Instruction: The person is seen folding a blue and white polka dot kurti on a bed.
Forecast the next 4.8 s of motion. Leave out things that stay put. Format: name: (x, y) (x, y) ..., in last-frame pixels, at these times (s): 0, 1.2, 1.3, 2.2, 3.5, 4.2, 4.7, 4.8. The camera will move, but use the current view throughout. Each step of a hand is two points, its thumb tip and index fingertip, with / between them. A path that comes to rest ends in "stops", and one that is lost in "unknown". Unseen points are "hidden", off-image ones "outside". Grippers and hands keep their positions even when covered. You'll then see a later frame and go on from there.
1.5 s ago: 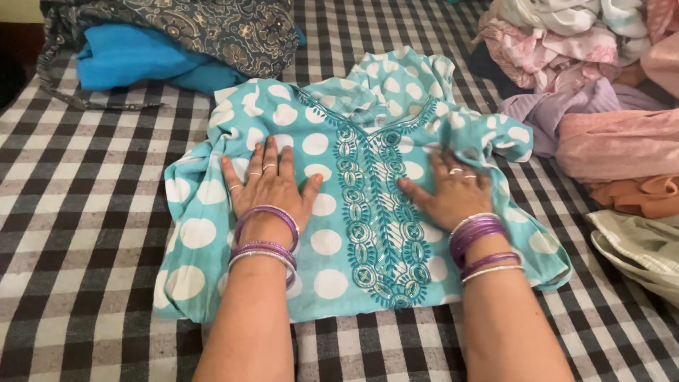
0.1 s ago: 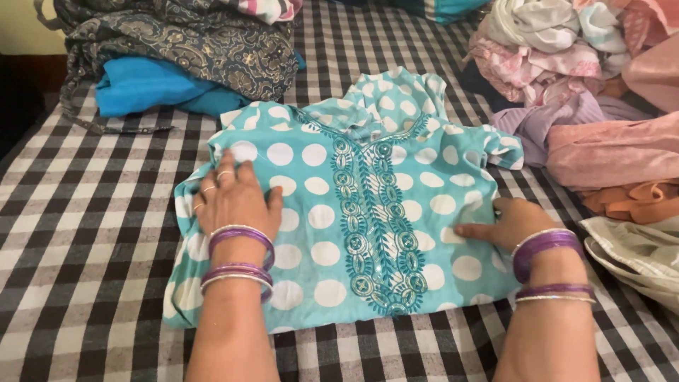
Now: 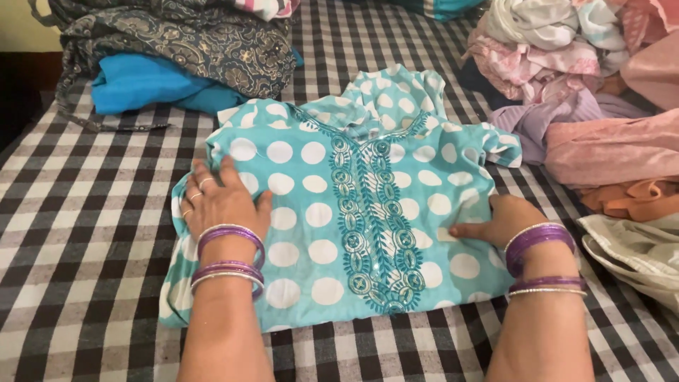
blue and white polka dot kurti: (352, 212) (341, 200) (342, 202) (385, 216) (362, 256) (373, 262) stops
left hand: (269, 195)/(222, 157) (352, 261)/(348, 249) (354, 259)/(349, 254) (262, 187)/(257, 178) (191, 218)/(132, 206) (350, 241)/(331, 205) (321, 190)/(320, 184) (317, 190)/(317, 173)
right hand: (454, 236)/(486, 211) (450, 204)/(499, 160) (463, 203)/(491, 161) (543, 172)/(548, 157) (476, 242)/(491, 240) (395, 220)/(380, 187) (391, 219)/(383, 207) (396, 202)/(394, 193)

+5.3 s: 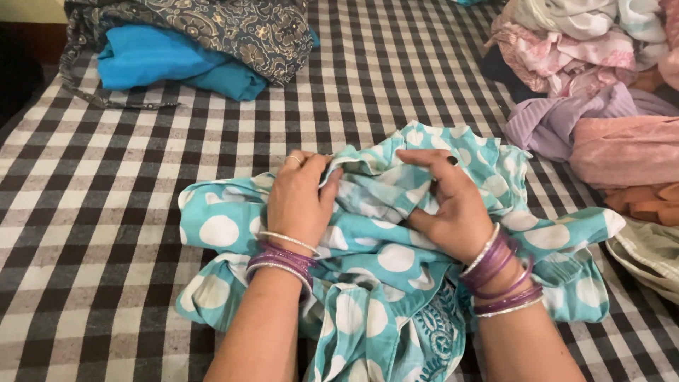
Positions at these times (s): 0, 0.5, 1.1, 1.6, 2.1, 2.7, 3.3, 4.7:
blue and white polka dot kurti: (384, 253) (387, 253) (391, 250) (394, 249) (377, 238) (396, 262) (365, 233) (392, 249)
left hand: (337, 174)/(329, 157) (350, 171)/(339, 160) (390, 191)/(378, 153) (382, 202)/(388, 160) (290, 158)/(290, 131) (243, 261)/(256, 257) (139, 172)/(138, 175) (338, 172)/(343, 154)
right hand: (404, 212)/(403, 154) (410, 190)/(403, 179) (441, 168)/(430, 155) (454, 166)/(440, 154) (397, 218)/(388, 195) (418, 214)/(394, 202) (464, 171)/(460, 157) (477, 204)/(493, 193)

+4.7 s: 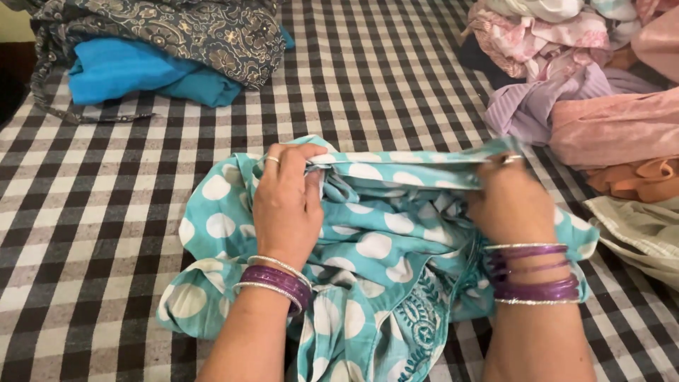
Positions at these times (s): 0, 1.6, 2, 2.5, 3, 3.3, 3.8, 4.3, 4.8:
blue and white polka dot kurti: (377, 244) (360, 245) (364, 229) (370, 223) (369, 230) (365, 240) (362, 234) (380, 215) (363, 160)
left hand: (315, 171)/(318, 152) outside/(37, 144) (134, 144)/(136, 141) (179, 138)/(114, 105) (202, 164)/(180, 137) (248, 187)/(208, 175) (201, 140)/(188, 152) (309, 50)/(314, 68) (293, 83)/(257, 44)
right hand: (461, 193)/(477, 180) (669, 175)/(670, 185) (618, 142)/(604, 136) (631, 137)/(619, 137) (632, 147)/(657, 127) (465, 184)/(526, 117) (470, 157)/(484, 145) (512, 86)/(488, 79) (437, 90)/(454, 47)

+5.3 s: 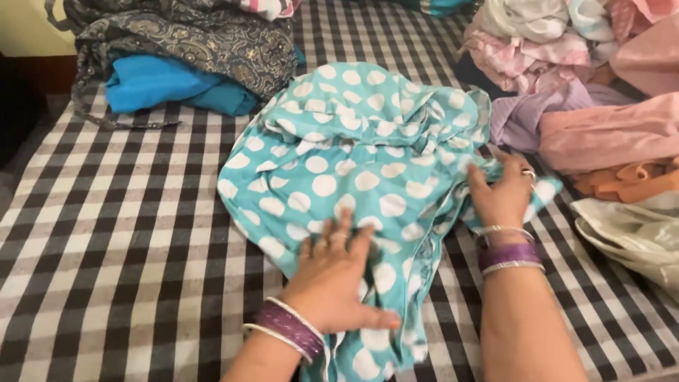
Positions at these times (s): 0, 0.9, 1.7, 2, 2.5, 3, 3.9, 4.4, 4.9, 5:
blue and white polka dot kurti: (363, 196) (379, 235) (385, 109) (380, 113) (375, 184) (380, 180) (369, 121) (365, 164) (374, 151) (367, 166)
left hand: (391, 309)/(365, 225) (293, 324)/(233, 292) (328, 158)/(307, 122) (309, 129)/(311, 121) (306, 173)/(302, 191) (350, 229)/(297, 239) (227, 110)/(213, 81) (264, 113)/(296, 142) (255, 163)/(260, 185) (272, 197)/(252, 208)
right hand: (473, 168)/(498, 155) outside/(479, 284) (449, 156)/(466, 138) (453, 162)/(456, 149) (480, 174)/(475, 136) (520, 150)/(519, 137) (568, 147)/(573, 102) (486, 134)/(475, 133) (552, 132)/(525, 161) (486, 182)/(481, 185)

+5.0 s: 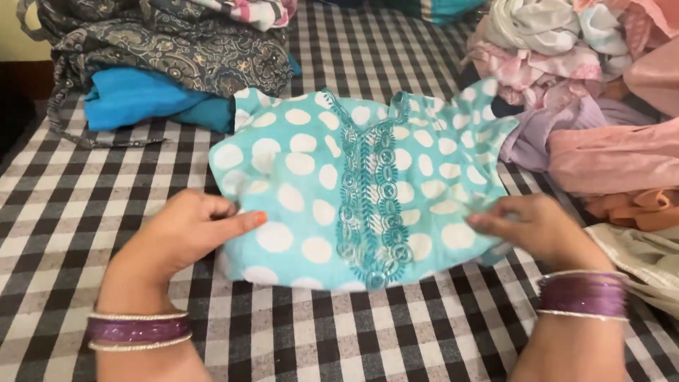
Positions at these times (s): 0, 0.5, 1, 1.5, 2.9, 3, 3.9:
blue and white polka dot kurti: (363, 191) (376, 218) (379, 207) (368, 204) stops
left hand: (260, 225)/(240, 235) (270, 238)/(254, 226) (293, 177)/(268, 120) (285, 150)/(264, 115) (348, 211)/(320, 176) (346, 210)/(320, 177) (317, 213)/(271, 186)
right hand: (491, 209)/(486, 210) (488, 235)/(520, 208) (359, 248)/(360, 199) (319, 279)/(321, 201) (395, 198)/(418, 158) (394, 197)/(417, 159) (435, 227)/(472, 198)

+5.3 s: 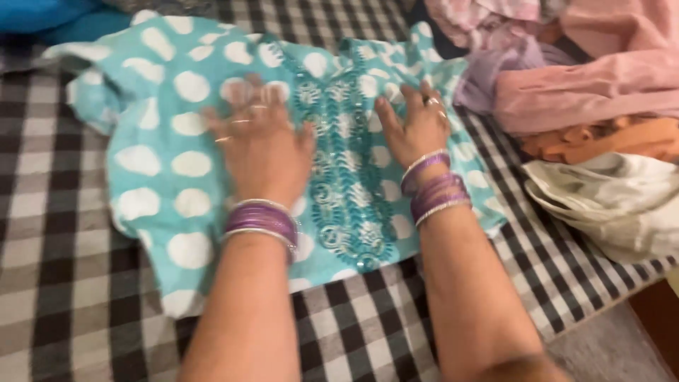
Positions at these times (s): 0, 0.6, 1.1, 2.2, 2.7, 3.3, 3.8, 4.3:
left hand: (306, 123)/(272, 86) (316, 135)/(276, 101) (306, 147)/(264, 105) (252, 182)/(193, 143) (265, 117)/(199, 82) (227, 111)/(167, 82) (300, 140)/(267, 105) (278, 134)/(242, 103)
right hand: (380, 105)/(409, 88) (399, 93)/(421, 75) (426, 148)/(453, 123) (369, 158)/(403, 125) (298, 165)/(322, 117) (336, 141)/(377, 104) (295, 171)/(300, 122) (356, 171)/(392, 130)

